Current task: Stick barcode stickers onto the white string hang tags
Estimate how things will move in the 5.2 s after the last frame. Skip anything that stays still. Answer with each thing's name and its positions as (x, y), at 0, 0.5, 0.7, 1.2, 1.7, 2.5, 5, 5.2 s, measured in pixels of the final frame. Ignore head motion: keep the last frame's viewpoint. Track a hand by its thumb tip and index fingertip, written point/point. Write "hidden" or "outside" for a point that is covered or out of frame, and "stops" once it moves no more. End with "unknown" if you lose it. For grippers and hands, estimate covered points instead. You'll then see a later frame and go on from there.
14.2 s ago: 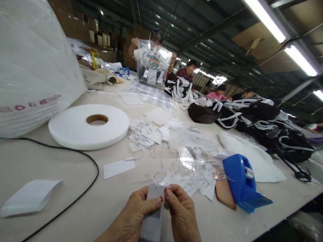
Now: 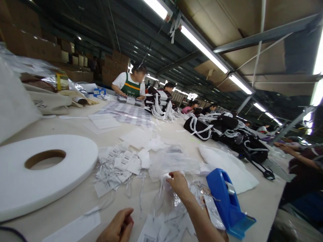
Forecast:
small clear plastic sleeve: (165, 188) (166, 186) (167, 186) (150, 221) (145, 236) outside hidden outside
right hand: (168, 175)/(169, 175) (168, 182)/(171, 187) (171, 180)/(173, 184) (160, 218)/(154, 220) (153, 232)/(160, 207) (158, 239)/(157, 241) (162, 195)/(161, 195) (161, 187)/(162, 188)

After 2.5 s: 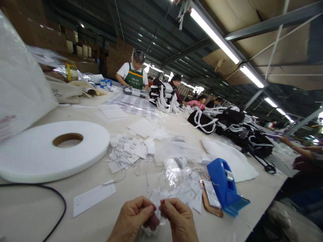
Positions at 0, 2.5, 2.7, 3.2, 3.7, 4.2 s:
small clear plastic sleeve: (156, 216) hidden (138, 215) (137, 213) (140, 217) (157, 230)
white barcode hang tag with string: (155, 208) (155, 208) (155, 208) (155, 208) (153, 205) (167, 223)
right hand: (165, 203)/(163, 207) (166, 176)/(165, 176) (166, 170)/(166, 171) (159, 165)/(160, 167) (168, 162)/(170, 165) (179, 162)/(180, 165)

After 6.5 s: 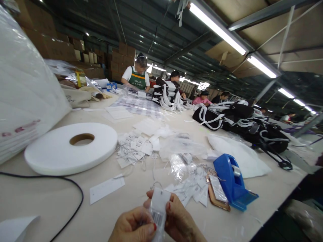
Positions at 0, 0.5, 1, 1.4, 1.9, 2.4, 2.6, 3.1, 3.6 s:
small clear plastic sleeve: hidden hidden (150, 235) (151, 235) (151, 232) (152, 230) (135, 215) outside (154, 241)
white barcode hang tag with string: (158, 210) (157, 212) (164, 201) (171, 187) (170, 191) (170, 195) (167, 200) (159, 201) (154, 202)
right hand: (167, 206)/(151, 195) (164, 209)/(152, 199) (167, 194)/(166, 201) (178, 184)/(174, 185) (176, 188)/(172, 188) (176, 193)/(173, 197) (171, 196)/(168, 202) (161, 198)/(161, 208) (154, 201)/(154, 206)

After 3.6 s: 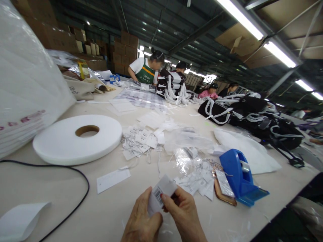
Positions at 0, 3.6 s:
small clear plastic sleeve: (160, 232) (154, 222)
white barcode hang tag with string: (161, 194) (156, 211)
left hand: (152, 214)/(157, 219) (160, 205)/(157, 216)

